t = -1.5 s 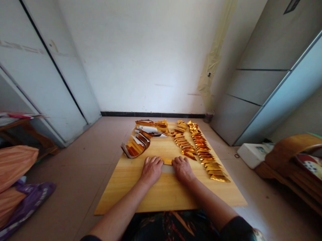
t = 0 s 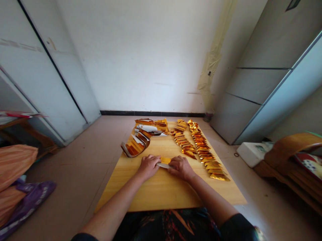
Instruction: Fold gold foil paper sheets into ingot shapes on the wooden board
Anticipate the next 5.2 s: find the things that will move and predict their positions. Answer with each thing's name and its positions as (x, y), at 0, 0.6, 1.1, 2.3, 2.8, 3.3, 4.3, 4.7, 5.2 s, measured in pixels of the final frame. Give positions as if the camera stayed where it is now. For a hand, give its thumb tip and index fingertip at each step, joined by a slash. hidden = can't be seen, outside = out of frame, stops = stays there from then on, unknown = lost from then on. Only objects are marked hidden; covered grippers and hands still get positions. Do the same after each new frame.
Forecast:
left hand: (157, 165)/(161, 163) (160, 164)/(162, 163) (161, 167)/(161, 163) (162, 174)/(167, 166) (162, 175)/(168, 167) (162, 175)/(167, 168) (163, 175)/(167, 168) (163, 175)/(166, 163) (162, 175)/(166, 163)
right hand: (169, 169)/(169, 168) (172, 163)/(172, 166) (171, 169)/(170, 168) (175, 167)/(173, 169) (178, 159)/(173, 158) (171, 167)/(169, 162) (172, 163)/(170, 160) (172, 159)/(171, 159) (173, 160)/(172, 160)

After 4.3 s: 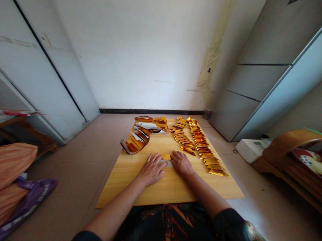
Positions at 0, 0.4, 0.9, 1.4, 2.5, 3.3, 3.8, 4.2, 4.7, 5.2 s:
right hand: (172, 160)/(169, 156) (171, 156)/(170, 156) (172, 156)/(171, 157) (169, 154)/(167, 154) (174, 151)/(171, 151) (170, 161)/(168, 160) (169, 163)/(168, 160) (167, 161)/(167, 160) (172, 161)/(167, 158) (170, 161)/(168, 162)

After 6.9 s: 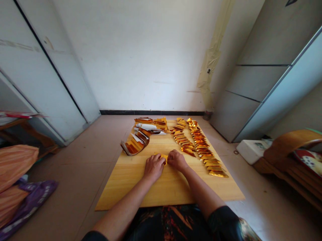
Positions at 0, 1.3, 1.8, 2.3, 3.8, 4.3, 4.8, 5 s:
left hand: (162, 164)/(165, 163) (162, 164)/(163, 161) (159, 164)/(163, 165) (160, 165)/(163, 163) (161, 162)/(162, 163) (158, 163)/(161, 165) (157, 164)/(161, 164) (155, 165)/(162, 162)
right hand: (169, 160)/(168, 160) (166, 166)/(163, 167) (166, 165)/(164, 165) (164, 165)/(164, 166) (166, 164)/(164, 162) (165, 161)/(165, 162) stops

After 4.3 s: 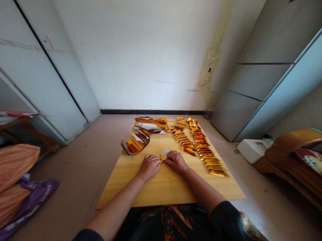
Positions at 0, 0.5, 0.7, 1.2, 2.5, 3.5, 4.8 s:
left hand: (159, 163)/(161, 164) (157, 164)/(162, 164) (156, 164)/(162, 161) (157, 165)/(164, 162) (163, 164)/(162, 165) (156, 161)/(158, 161) (154, 157)/(155, 157)

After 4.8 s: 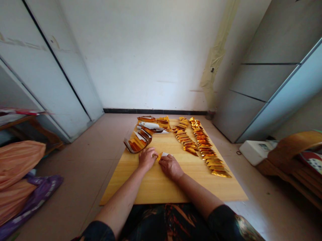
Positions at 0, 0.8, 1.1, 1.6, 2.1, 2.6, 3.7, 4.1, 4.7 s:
left hand: (156, 156)/(157, 156) (155, 164)/(162, 159) (160, 163)/(162, 164) (163, 165)/(162, 162) (164, 163)/(165, 162) (163, 163)/(165, 162) (161, 166)/(166, 163) stops
right hand: (160, 163)/(159, 166) (162, 165)/(159, 165) (169, 169)/(168, 167) (168, 166)/(169, 167) (169, 165)/(169, 167) (172, 162)/(170, 164) (169, 158)/(170, 158) stops

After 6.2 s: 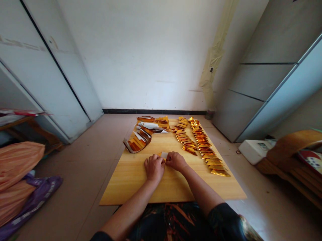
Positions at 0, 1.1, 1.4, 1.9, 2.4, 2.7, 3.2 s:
right hand: (167, 161)/(168, 161) (166, 161)/(168, 158) (168, 159)/(168, 156) (171, 159)/(168, 160) (168, 168)/(166, 166) (167, 166)/(166, 164) (166, 163)/(164, 164)

